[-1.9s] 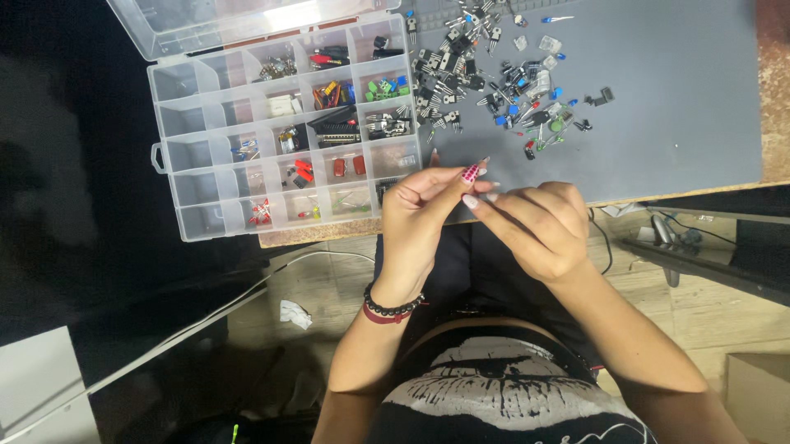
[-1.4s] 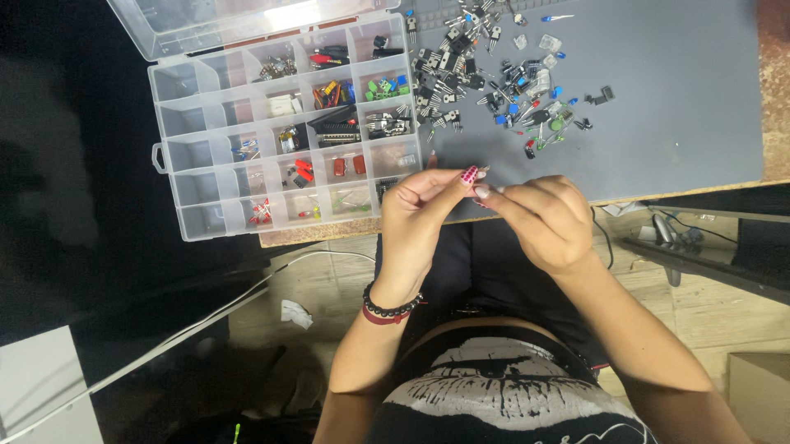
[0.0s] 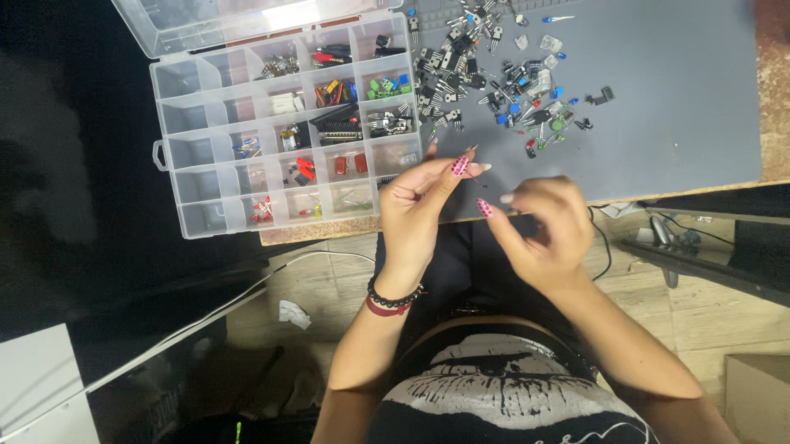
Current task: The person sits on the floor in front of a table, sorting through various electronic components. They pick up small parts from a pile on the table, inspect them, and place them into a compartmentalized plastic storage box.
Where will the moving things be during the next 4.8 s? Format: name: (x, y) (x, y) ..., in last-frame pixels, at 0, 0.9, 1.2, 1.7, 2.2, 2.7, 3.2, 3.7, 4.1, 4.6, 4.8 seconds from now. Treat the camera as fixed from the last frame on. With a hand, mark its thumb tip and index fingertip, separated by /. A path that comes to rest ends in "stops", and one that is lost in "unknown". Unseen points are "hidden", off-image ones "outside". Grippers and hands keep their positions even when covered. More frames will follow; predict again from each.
short thin red wire: (473, 171) (478, 179) (477, 194) (479, 179) (462, 180) (461, 182) (476, 166) (473, 168) (469, 178) (456, 179) (457, 175)
left hand: (461, 167)/(468, 159) (469, 170)/(480, 167) (472, 174)/(482, 178) (465, 173)/(469, 169) (452, 169)/(457, 161) (461, 168)/(460, 159) (462, 164)/(468, 155) (463, 166)/(472, 163) (457, 167)/(460, 164) stops
right hand: (483, 211)/(506, 197) (494, 180)/(487, 182) (476, 203)/(460, 204) (489, 181)/(474, 189) (480, 206)/(493, 199) (483, 191)/(471, 192) (493, 165)/(496, 166) (486, 168)/(476, 187) (470, 179)/(475, 197) (467, 199)/(466, 194) (472, 194)/(460, 189)

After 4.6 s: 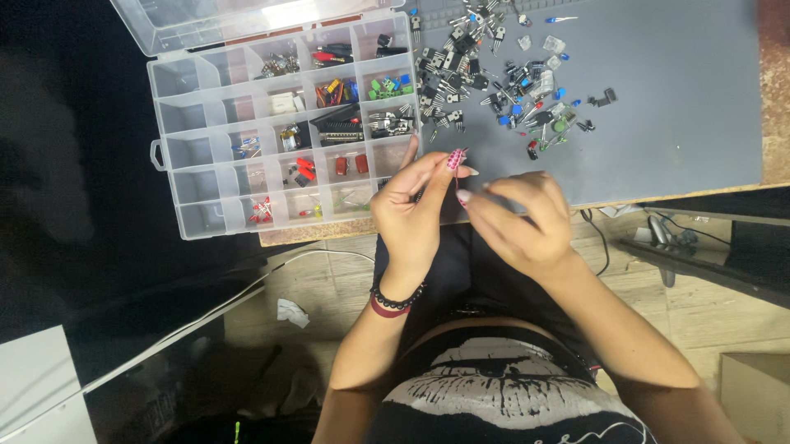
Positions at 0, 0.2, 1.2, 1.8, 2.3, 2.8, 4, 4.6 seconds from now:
right hand: (469, 201)/(468, 196) (474, 196)/(462, 191) (479, 172)/(488, 199) (477, 170)/(496, 201) (475, 198)/(488, 196) (481, 175)/(484, 172) (483, 184)/(471, 186) (482, 175)/(482, 172)

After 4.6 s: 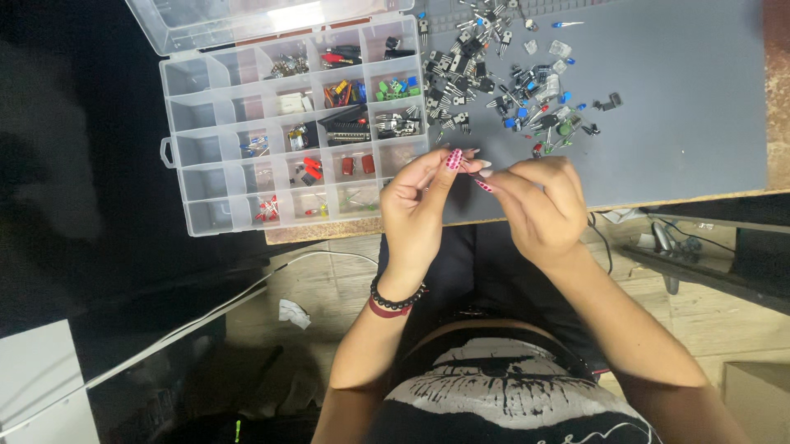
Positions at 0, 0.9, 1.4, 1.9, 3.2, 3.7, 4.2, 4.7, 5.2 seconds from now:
short thin red wire: (470, 173) (484, 171) (473, 172) (468, 171) (470, 179) (460, 174) (455, 167) (460, 184) (460, 185)
left hand: (458, 162)/(465, 154) (469, 168)/(474, 158) (458, 162)/(468, 158) (448, 159)/(455, 149) (456, 167)/(466, 165) (438, 159)/(450, 161) (442, 161)/(459, 161) (440, 168)/(457, 169) (446, 172)/(460, 174)
right hand: (490, 174)/(490, 172) (504, 169)/(480, 169) (487, 173)/(480, 196) (467, 189)/(488, 171) (485, 183)/(494, 214) (497, 181)/(484, 197) (478, 187)/(469, 185) (475, 190)/(478, 187) (475, 187)/(465, 200)

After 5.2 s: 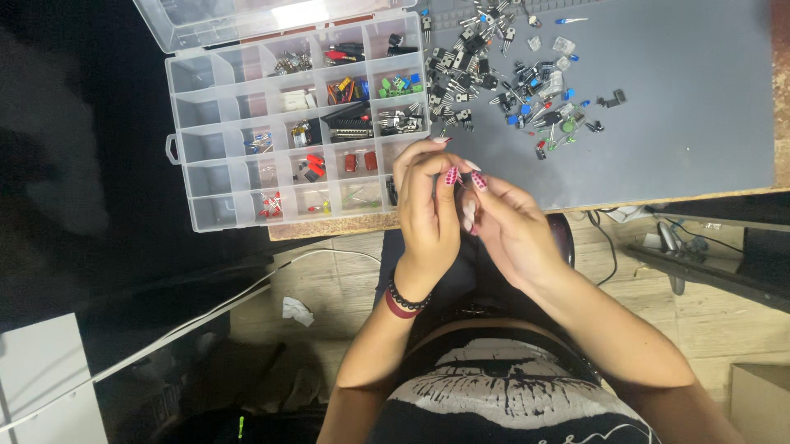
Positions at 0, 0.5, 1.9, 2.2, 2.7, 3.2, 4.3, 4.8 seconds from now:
short thin red wire: (462, 183) (441, 185) hidden hidden hidden hidden hidden hidden
black three-legged transistor with metal tab: hidden hidden hidden hidden hidden (522, 74) (506, 163) (501, 171)
left hand: (447, 170)/(461, 171) (427, 167)/(432, 171) (387, 117)/(387, 114) (528, 213)/(533, 208) (478, 190)/(483, 187) (485, 181)/(496, 161) (499, 162)/(501, 201) (513, 173)/(515, 146)
right hand: (477, 185)/(467, 197) (484, 175)/(477, 211) (497, 197)/(498, 211) (505, 78)/(503, 54) (490, 68)/(471, 44) (520, 89)/(531, 58) (513, 154)/(499, 162) (508, 163)/(503, 192)

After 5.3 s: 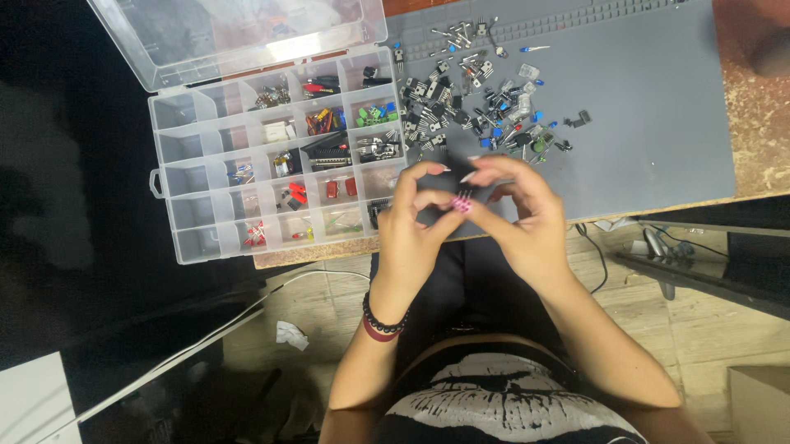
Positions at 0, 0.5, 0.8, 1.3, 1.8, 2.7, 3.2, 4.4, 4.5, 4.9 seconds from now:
black three-legged transistor with metal tab: (464, 195) (469, 197) (463, 196) (460, 191) (460, 193) (460, 191) hidden (457, 216) (456, 210) (428, 212)
black three-legged transistor: hidden hidden hidden hidden hidden (470, 180) hidden (473, 208) stops
left hand: (468, 209)/(442, 172) (470, 210)/(454, 174) (458, 206)/(441, 174) (454, 204)/(437, 169) (454, 208)/(439, 174) (459, 200)/(459, 180) (480, 211)/(479, 178) (450, 202)/(460, 191) (455, 201)/(467, 183) (462, 208)/(465, 173)
right hand: (457, 207)/(475, 164) (480, 172)/(473, 185) (473, 178)/(477, 177) (497, 152)/(479, 161) (497, 157)/(488, 164) (477, 175)/(470, 178) (474, 198)/(457, 198) (460, 215)/(462, 193) (464, 212)/(469, 192) (471, 218)/(482, 206)

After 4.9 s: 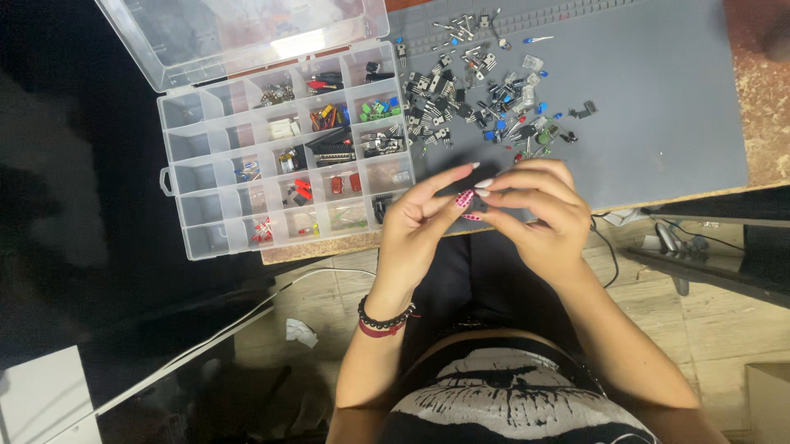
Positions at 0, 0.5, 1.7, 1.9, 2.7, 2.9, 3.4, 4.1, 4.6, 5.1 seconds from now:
black three-legged transistor with metal tab: (432, 204) (397, 207) hidden hidden hidden hidden hidden hidden hidden hidden
black three-legged transistor: (478, 203) (448, 180) hidden hidden hidden hidden hidden hidden hidden hidden
small red LED: (518, 157) hidden hidden hidden hidden hidden (513, 155) (516, 139) (484, 165) (442, 176)
left hand: (466, 199)/(468, 165) (378, 203)/(357, 176) (418, 205)/(418, 193) (434, 206)/(434, 194) (447, 201)/(449, 191) (450, 198)/(454, 189) (452, 195)/(455, 186) (449, 196)/(451, 184) (473, 177)/(477, 155) (430, 172)/(443, 193)
right hand: (475, 209)/(486, 197) (446, 185)/(452, 173) (502, 166)/(513, 159) (509, 158)/(524, 148) (505, 157)/(518, 159) (514, 146)/(527, 148) (506, 165)/(524, 149) (520, 138)/(530, 140) (497, 156)/(511, 140) (479, 169)/(467, 165)

